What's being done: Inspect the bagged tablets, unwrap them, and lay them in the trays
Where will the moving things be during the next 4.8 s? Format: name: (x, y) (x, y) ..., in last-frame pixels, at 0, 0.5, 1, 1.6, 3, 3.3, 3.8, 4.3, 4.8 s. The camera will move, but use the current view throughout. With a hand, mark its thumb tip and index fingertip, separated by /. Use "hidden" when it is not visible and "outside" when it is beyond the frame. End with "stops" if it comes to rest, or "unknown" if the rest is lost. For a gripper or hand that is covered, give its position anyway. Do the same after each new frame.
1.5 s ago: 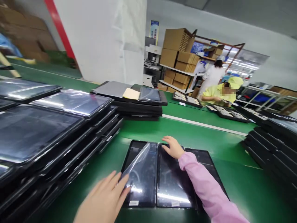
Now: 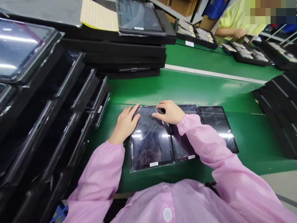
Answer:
clear plastic film with label: (151, 138) (139, 139) (112, 108) (107, 112) (150, 140) (151, 139) (153, 136) stops
clear plastic film with label: (183, 138) (183, 138) (183, 138) (183, 138) (183, 138) (183, 138) (183, 138) (192, 144) (201, 148)
left hand: (137, 113)/(137, 104) (137, 119)/(134, 101) (136, 119)/(135, 100) (136, 119)/(139, 109) (162, 119)/(165, 111) (155, 120)/(156, 110) (165, 127)/(160, 113) (170, 146)/(162, 127) (170, 148)/(164, 128)
right hand: (153, 115)/(154, 108) (142, 105)/(134, 97) (150, 99)/(145, 95) (151, 98)/(145, 97) (151, 155)/(148, 140) (153, 156)/(149, 146) (190, 107)/(186, 103) (212, 138)/(211, 143) (234, 144)/(234, 150)

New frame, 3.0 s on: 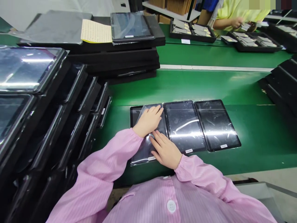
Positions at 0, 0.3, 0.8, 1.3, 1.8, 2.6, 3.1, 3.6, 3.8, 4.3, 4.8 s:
clear plastic film with label: (185, 127) (185, 127) (185, 127) (189, 137) (196, 139) (196, 139) (200, 138) (189, 125) (176, 128) (165, 126) (185, 124)
left hand: (159, 116)/(162, 109) (153, 118)/(153, 109) (162, 124)/(157, 111) (169, 142)/(159, 124) (168, 144)/(161, 125) (169, 144)/(168, 137) (168, 145)/(166, 138) (166, 135)/(165, 126) (166, 135)/(166, 128) (166, 135)/(163, 126) (190, 141)/(196, 134)
right hand: (151, 150)/(147, 137) (153, 151)/(148, 143) (187, 103)/(183, 100) (206, 131)/(207, 136) (229, 136)/(230, 141) (228, 136)/(231, 142) (232, 139)/(231, 144) (189, 105)/(183, 101) (175, 100)/(168, 96) (177, 100)/(172, 93) (211, 99)/(210, 95)

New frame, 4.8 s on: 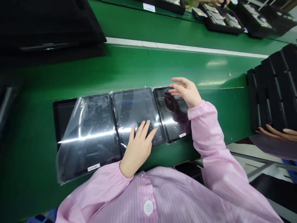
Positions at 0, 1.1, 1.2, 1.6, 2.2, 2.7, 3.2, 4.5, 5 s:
clear plastic film with label: (174, 114) (174, 114) (174, 114) (174, 114) (174, 114) (174, 114) (174, 114) (173, 111) (161, 133)
left hand: (147, 137)/(155, 128) (171, 137)/(172, 135) (172, 137)/(173, 135) (172, 135)/(173, 135) (170, 138)/(168, 138) (169, 139)/(171, 135) (174, 136)/(172, 134) (170, 133)/(169, 129) (170, 133)/(157, 112)
right hand: (171, 86)/(170, 80) (198, 108)/(196, 107) (196, 108)/(194, 107) (195, 108)/(192, 108) (204, 120)/(202, 119) (200, 125)/(198, 124) (199, 124)/(196, 123) (195, 120)/(194, 110) (186, 153)/(173, 162)

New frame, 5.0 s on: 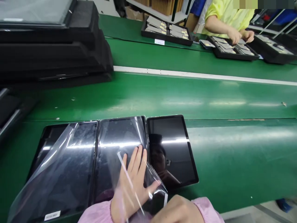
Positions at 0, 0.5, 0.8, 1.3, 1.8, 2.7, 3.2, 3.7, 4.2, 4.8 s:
black tablet: (63, 166) (63, 166) (63, 166) (63, 166) (63, 166) (82, 161) outside (132, 166) (137, 157) (127, 158)
black tablet: (122, 158) (122, 158) (122, 158) (122, 158) (122, 158) (120, 166) (110, 179) (117, 178) (122, 168) (115, 171)
black tablet: (172, 151) (172, 151) (172, 151) (170, 155) (170, 163) (114, 171) (98, 187) (109, 189) (117, 174) (109, 178)
clear plastic film with label: (65, 170) (65, 170) (65, 170) (65, 170) (65, 170) (81, 165) outside (132, 170) (137, 160) (126, 159)
clear plastic film with label: (142, 186) (162, 160) (170, 149) (170, 153) (172, 159) (121, 164) (110, 176) hidden hidden hidden
left hand: (159, 179)/(146, 149) (160, 178)/(147, 149) (157, 176)/(151, 150) (158, 173)/(157, 153) (161, 173)/(154, 147) (40, 165)/(51, 155) outside (107, 158)/(108, 139) (103, 139)/(98, 141) (108, 143)/(103, 136)

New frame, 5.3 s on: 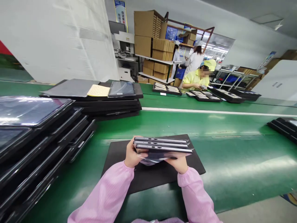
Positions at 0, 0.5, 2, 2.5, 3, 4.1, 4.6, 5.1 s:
black tablet: (162, 153) (160, 146) (154, 136) (155, 128) (155, 128) (157, 136) stops
black tablet: (162, 141) (167, 139) (162, 135) (162, 126) (163, 126) (165, 135) stops
black tablet: (162, 146) (163, 142) (158, 135) (158, 127) (159, 127) (160, 134) stops
left hand: (150, 149)/(142, 141) (141, 115)/(148, 118) (149, 105)/(159, 115) (148, 103)/(155, 113) (149, 103)/(155, 113) unknown
right hand: (162, 155)/(163, 156) (158, 153)/(164, 143) (146, 164)/(160, 126) (145, 155)/(158, 120) (144, 155)/(158, 121) (150, 168)/(159, 126) (158, 160)/(159, 128) (154, 163)/(160, 130)

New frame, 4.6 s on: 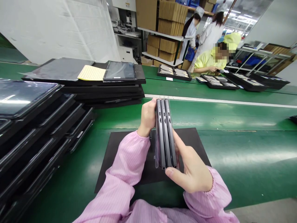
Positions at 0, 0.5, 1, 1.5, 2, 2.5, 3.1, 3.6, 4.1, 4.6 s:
black tablet: (161, 134) (160, 135) (159, 138) (162, 142) (165, 147) (166, 150) (166, 154) (167, 157) (170, 159) (169, 161)
black tablet: (171, 133) (171, 135) (170, 138) (173, 142) (176, 147) (177, 150) (177, 156) (179, 158) (182, 160) (181, 162)
black tablet: (166, 134) (166, 135) (165, 138) (167, 142) (170, 147) (172, 150) (172, 155) (173, 158) (177, 160) (175, 162)
left hand: (154, 94)/(160, 110) (154, 96)/(163, 109) (155, 98)/(163, 108) (158, 100)/(167, 111) (165, 104)/(170, 115) (166, 106)/(172, 117) (167, 109)/(174, 121) (170, 111)/(176, 123) (176, 117)/(186, 124) (173, 117)/(185, 124)
right hand: (162, 168)/(165, 125) (157, 171)/(166, 126) (165, 175)/(166, 129) (168, 175)/(168, 132) (168, 168)/(169, 133) (165, 171)/(170, 134) (173, 172)/(170, 141) (154, 204)/(168, 139) (167, 189)/(173, 135) (166, 194)/(171, 139)

